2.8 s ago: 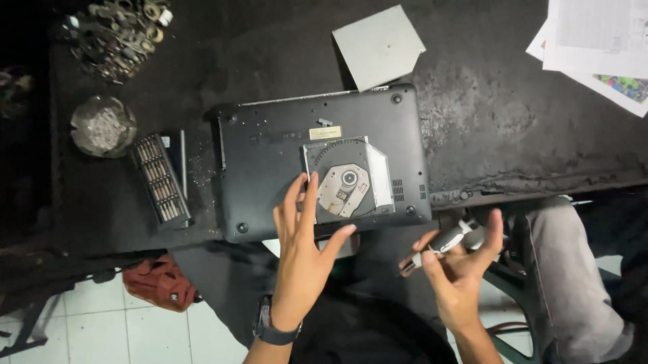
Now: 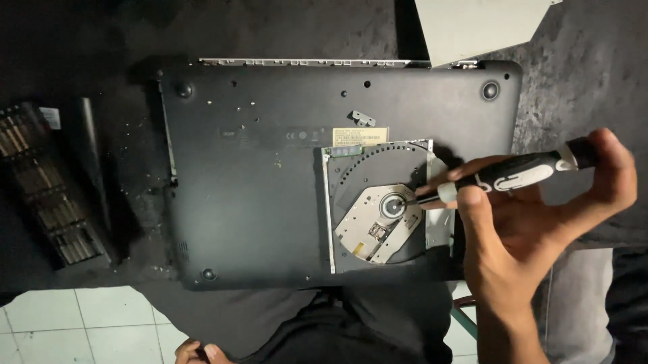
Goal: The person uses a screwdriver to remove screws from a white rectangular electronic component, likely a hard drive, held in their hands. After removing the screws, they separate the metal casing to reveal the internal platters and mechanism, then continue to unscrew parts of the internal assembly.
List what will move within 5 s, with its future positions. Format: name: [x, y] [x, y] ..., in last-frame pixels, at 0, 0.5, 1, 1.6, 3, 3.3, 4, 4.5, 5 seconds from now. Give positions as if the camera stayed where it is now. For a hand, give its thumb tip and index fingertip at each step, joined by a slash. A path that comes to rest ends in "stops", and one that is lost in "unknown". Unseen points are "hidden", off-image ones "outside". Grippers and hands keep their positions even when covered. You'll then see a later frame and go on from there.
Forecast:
silver and black optical disc drive: [388, 206] [388, 206] [388, 206] [388, 206] [388, 206] [388, 206] [382, 193] [385, 189] [388, 185]
black and white screwdriver: [506, 176] [502, 211] [482, 233] [482, 263] [472, 262] [462, 253] [524, 206] [528, 214] [487, 199]
right hand: [476, 179]/[599, 143] [456, 203]/[594, 212] [440, 225]/[561, 247] [436, 241]/[556, 302] [433, 246]/[550, 295] [421, 240]/[526, 273] [488, 202]/[626, 180] [482, 213]/[616, 189] [453, 198]/[554, 176]

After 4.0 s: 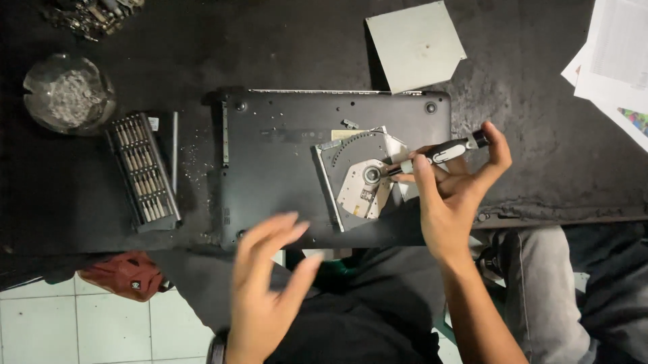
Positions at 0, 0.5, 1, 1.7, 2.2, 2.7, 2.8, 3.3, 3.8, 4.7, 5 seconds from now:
black and white screwdriver: [438, 155] [442, 160] [423, 159] [423, 161] [426, 160] [426, 158] [425, 158] [429, 160] stops
left hand: [314, 257]/[303, 228] [383, 223]/[363, 152] stops
right hand: [421, 157]/[481, 131] [420, 166]/[477, 136] [405, 164]/[453, 137] [403, 166]/[453, 138] [407, 165]/[457, 138] [406, 164]/[458, 138] [405, 163]/[458, 139] [407, 163]/[462, 140] [406, 163]/[462, 141] [407, 162]/[460, 138] [410, 166]/[463, 143]

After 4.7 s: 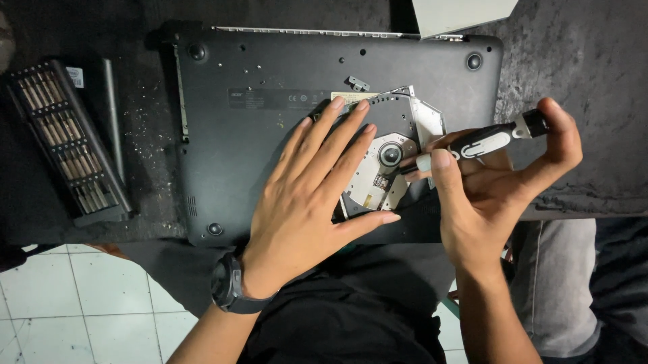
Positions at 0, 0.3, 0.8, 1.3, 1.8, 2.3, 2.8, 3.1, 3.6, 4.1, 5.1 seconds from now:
black and white screwdriver: [476, 145] [476, 150] [475, 172] [475, 153] [473, 150] [473, 149] [475, 149] [477, 148] [477, 149] [476, 148] [474, 159]
left hand: [400, 217]/[376, 124] [401, 217]/[376, 123] [398, 217]/[376, 123] [401, 215]/[375, 124] [401, 216]/[375, 123] [399, 215]/[373, 123] [401, 216]/[374, 123] [401, 216]/[374, 123] [401, 216]/[375, 123] [400, 215]/[375, 122] [384, 194]/[372, 193]
right hand: [441, 143]/[536, 115] [444, 148]/[540, 123] [440, 169]/[548, 162] [445, 149]/[538, 123] [440, 148]/[536, 122] [444, 148]/[533, 121] [444, 147]/[534, 122] [446, 145]/[543, 119] [444, 147]/[542, 122] [444, 145]/[536, 120] [442, 168]/[540, 124]

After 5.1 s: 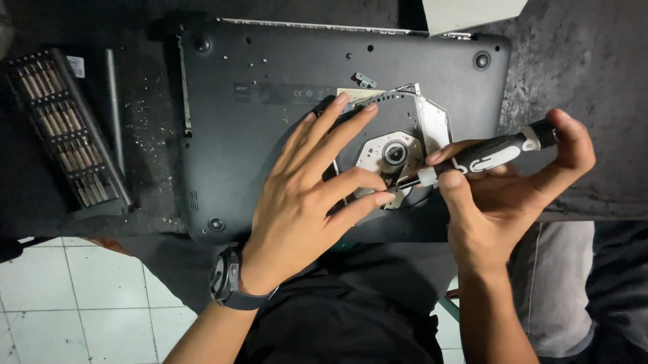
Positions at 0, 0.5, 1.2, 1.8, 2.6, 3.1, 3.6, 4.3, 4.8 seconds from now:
black and white screwdriver: [482, 159] [489, 146] [482, 152] [472, 203] [463, 206] [465, 209] [460, 207] [462, 216] [455, 212]
left hand: [389, 193]/[377, 191] [380, 187]/[373, 169] [393, 201]/[371, 161] [396, 217]/[364, 161] stops
right hand: [449, 168]/[550, 125] [459, 143]/[559, 115] [448, 150]/[545, 123] [443, 184]/[537, 218] [443, 186]/[522, 224] [442, 187]/[522, 231] [439, 185]/[520, 225] [437, 198]/[527, 225] [429, 190]/[507, 225]

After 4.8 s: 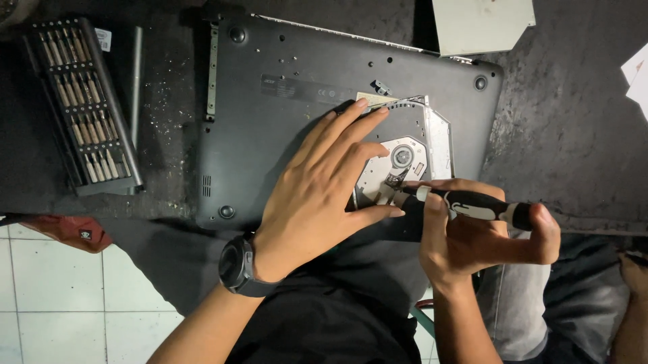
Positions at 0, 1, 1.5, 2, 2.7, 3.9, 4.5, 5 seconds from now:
left hand: [405, 215]/[379, 160] [406, 214]/[380, 157] [406, 215]/[382, 158] [405, 216]/[381, 158] [407, 217]/[381, 158] [405, 216]/[382, 158] [406, 216]/[381, 162] [406, 215]/[382, 173]
right hand: [440, 187]/[519, 213] [444, 189]/[519, 211] [441, 191]/[520, 215] [442, 192]/[520, 213] [436, 190]/[519, 213] [440, 189]/[523, 205] [450, 188]/[531, 208] [437, 192]/[518, 221]

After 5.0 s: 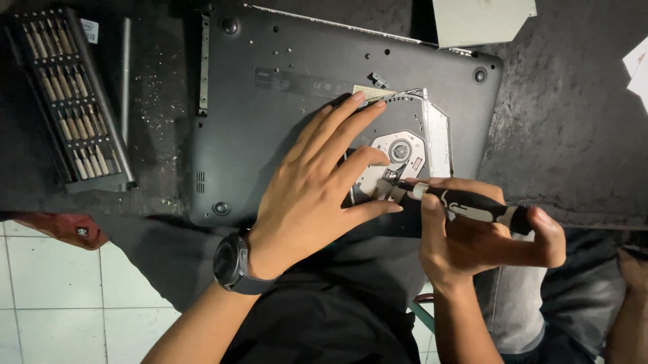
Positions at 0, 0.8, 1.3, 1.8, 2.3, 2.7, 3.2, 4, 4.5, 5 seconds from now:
black and white screwdriver: [465, 204] [461, 218] [462, 221] [457, 219] [458, 223] [451, 226] [459, 219] stops
right hand: [435, 187]/[517, 216] [436, 200]/[514, 238] [439, 200]/[514, 243] [434, 199]/[475, 214] [436, 198]/[513, 232] [426, 211]/[499, 247] [432, 198]/[507, 227] [433, 200]/[507, 240] [434, 201]/[503, 232] [435, 201]/[504, 234]

